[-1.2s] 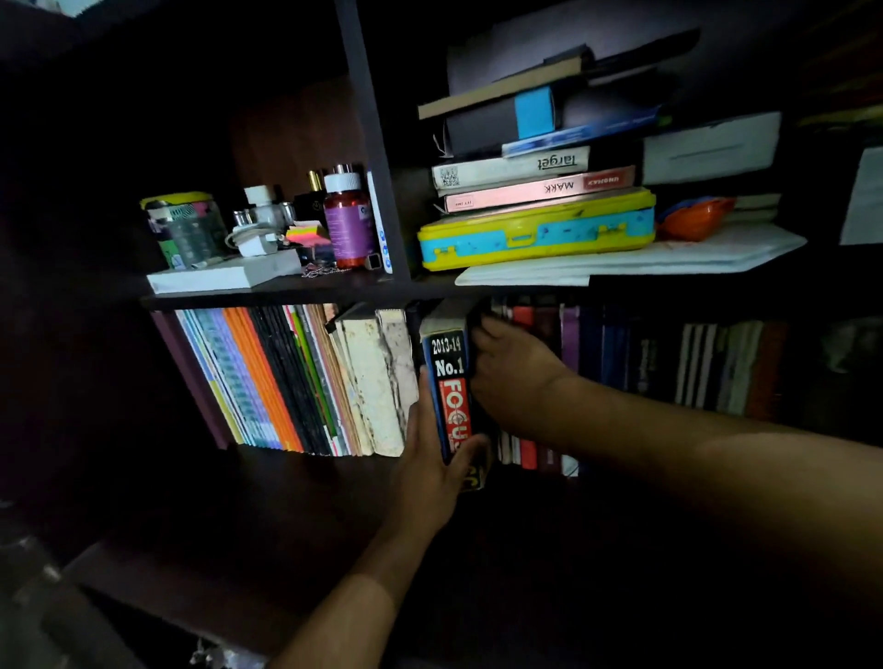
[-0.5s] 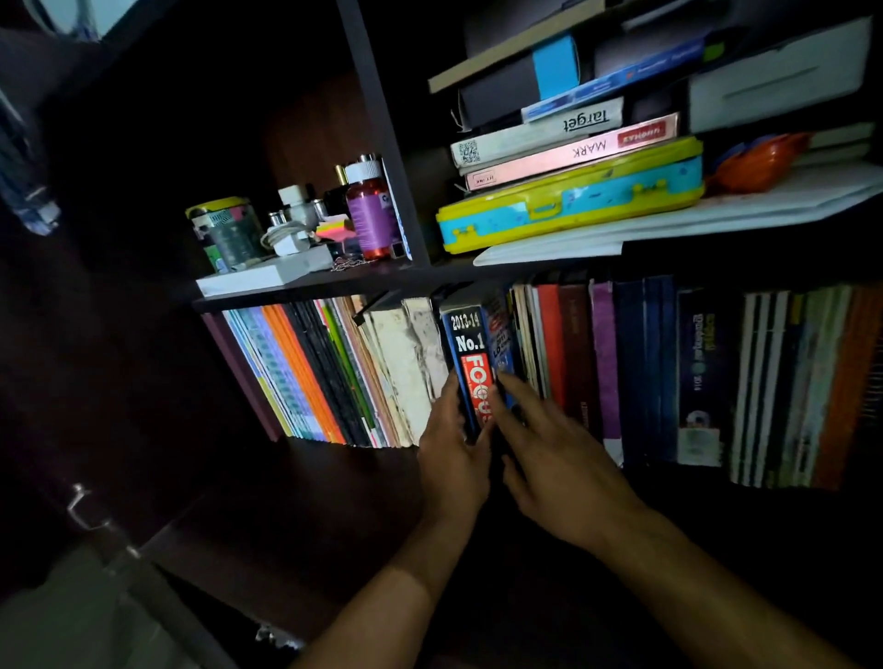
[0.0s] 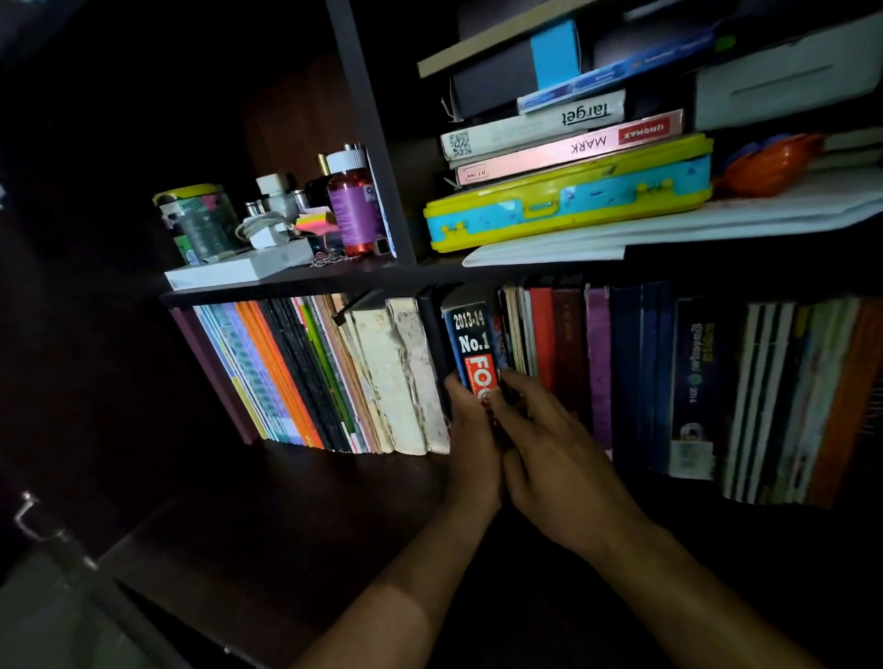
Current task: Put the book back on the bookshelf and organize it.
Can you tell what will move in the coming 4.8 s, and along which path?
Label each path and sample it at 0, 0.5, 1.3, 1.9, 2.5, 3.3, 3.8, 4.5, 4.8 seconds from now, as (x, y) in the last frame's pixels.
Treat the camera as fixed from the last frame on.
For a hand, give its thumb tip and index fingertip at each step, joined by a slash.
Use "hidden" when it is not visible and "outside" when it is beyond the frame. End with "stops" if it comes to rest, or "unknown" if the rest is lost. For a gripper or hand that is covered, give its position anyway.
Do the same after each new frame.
left hand: (472, 370)/(494, 375) (497, 384)/(454, 332) (390, 362)/(331, 340) (414, 375)/(334, 360) (366, 424)/(311, 379) (286, 439)/(253, 414) (279, 449)/(256, 414) (309, 440)/(262, 410) (317, 444)/(266, 410)
right hand: (509, 449)/(491, 388) (516, 431)/(505, 378) (500, 456)/(504, 365) (536, 412)/(528, 343) (458, 499)/(426, 404) (270, 388)/(222, 330) (274, 424)/(230, 383) (347, 424)/(296, 394) (341, 421)/(308, 392)

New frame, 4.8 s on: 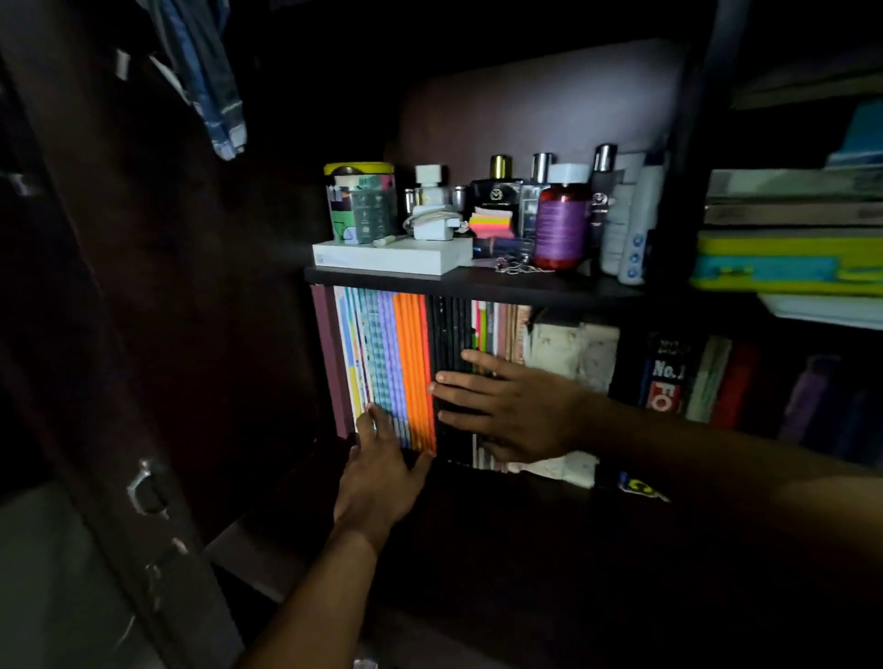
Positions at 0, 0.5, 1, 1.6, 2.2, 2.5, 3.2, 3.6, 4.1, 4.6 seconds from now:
left hand: (430, 451)/(374, 406) (563, 498)/(529, 411) (554, 491)/(527, 409) (605, 520)/(656, 446) (757, 552)/(789, 458) (743, 552)/(793, 467) (882, 582)/outside outside outside outside
right hand: (484, 434)/(447, 397) (580, 448)/(532, 375) (633, 489)/(602, 401) (714, 553)/(733, 433) (795, 543)/(832, 426) outside outside outside outside outside

